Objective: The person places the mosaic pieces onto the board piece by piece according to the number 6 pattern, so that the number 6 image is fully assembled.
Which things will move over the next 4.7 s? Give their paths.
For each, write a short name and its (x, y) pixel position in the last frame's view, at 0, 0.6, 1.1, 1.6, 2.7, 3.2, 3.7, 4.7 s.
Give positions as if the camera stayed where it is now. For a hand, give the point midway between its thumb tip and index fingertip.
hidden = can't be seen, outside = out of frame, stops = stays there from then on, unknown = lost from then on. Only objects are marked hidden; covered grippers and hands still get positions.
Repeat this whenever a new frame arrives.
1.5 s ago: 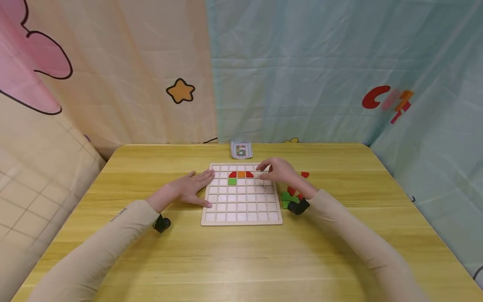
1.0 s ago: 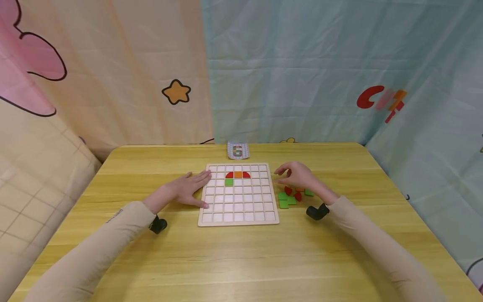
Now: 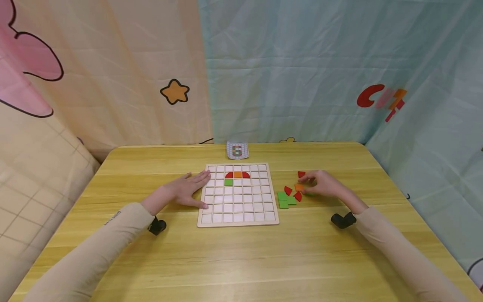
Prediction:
orange square tile: (299, 187) (299, 187) (299, 185) (292, 180) (259, 181) (247, 181) (236, 185) (228, 189)
right hand: (299, 188) (299, 189) (298, 188) (292, 182) (259, 183) (247, 184) (235, 187) (228, 192)

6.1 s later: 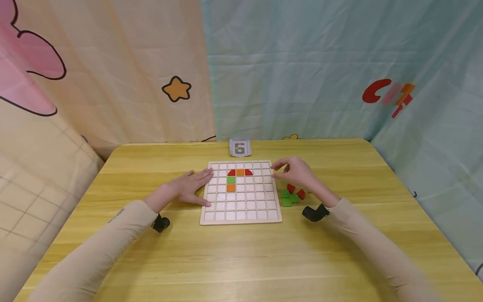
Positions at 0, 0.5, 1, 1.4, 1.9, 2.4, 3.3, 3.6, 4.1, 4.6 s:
green square tile: (312, 189) (312, 189) (312, 189) (312, 189) (311, 189) (312, 189) (296, 182) (286, 181) (269, 180) (257, 180)
right hand: (271, 174) (298, 178) (312, 187) (313, 190) (312, 191) (312, 191) (296, 184) (286, 183) (269, 183) (257, 183)

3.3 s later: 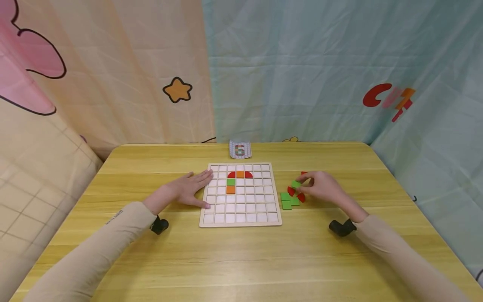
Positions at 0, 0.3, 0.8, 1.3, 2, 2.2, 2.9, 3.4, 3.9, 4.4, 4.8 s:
green square tile: (296, 185) (287, 183) (270, 182) (258, 183) (244, 187) (242, 188) stops
right hand: (296, 187) (286, 186) (269, 186) (257, 185) (244, 189) (241, 191) (240, 191) (240, 191) (252, 186) (271, 179) (287, 178)

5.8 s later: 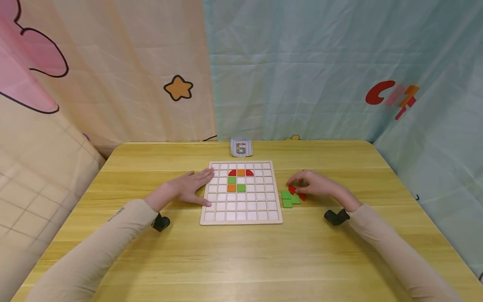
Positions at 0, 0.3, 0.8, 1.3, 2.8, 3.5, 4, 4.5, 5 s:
red quarter-circle tile: (292, 190) (292, 188) (294, 184) (294, 185) (270, 179) (254, 184) (250, 186) stops
right hand: (290, 189) (290, 189) (295, 188) (294, 186) (268, 183) (252, 189) (247, 190) (247, 190) (252, 186)

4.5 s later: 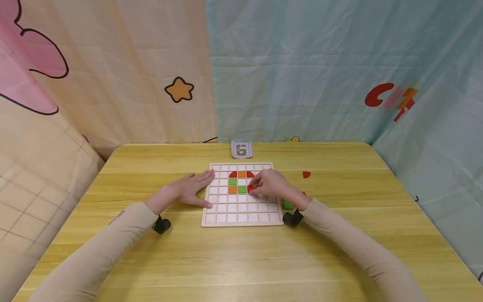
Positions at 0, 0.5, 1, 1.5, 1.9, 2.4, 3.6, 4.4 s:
green square tile: (296, 201) (296, 201) (296, 201) (296, 201) (296, 201) (296, 200) (286, 187) (260, 192)
right hand: (248, 192) (253, 187) (276, 184) (294, 195) (297, 200) (296, 203) (285, 190) (259, 195)

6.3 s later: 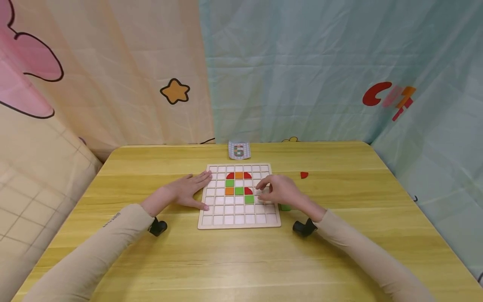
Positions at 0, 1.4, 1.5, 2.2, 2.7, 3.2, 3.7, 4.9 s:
red quarter-circle tile: (301, 198) (301, 198) (301, 198) (299, 201) (298, 200) (293, 196) (283, 196) (254, 205)
right hand: (256, 196) (302, 199) (302, 200) (298, 203) (297, 203) (291, 200) (281, 200) (252, 209)

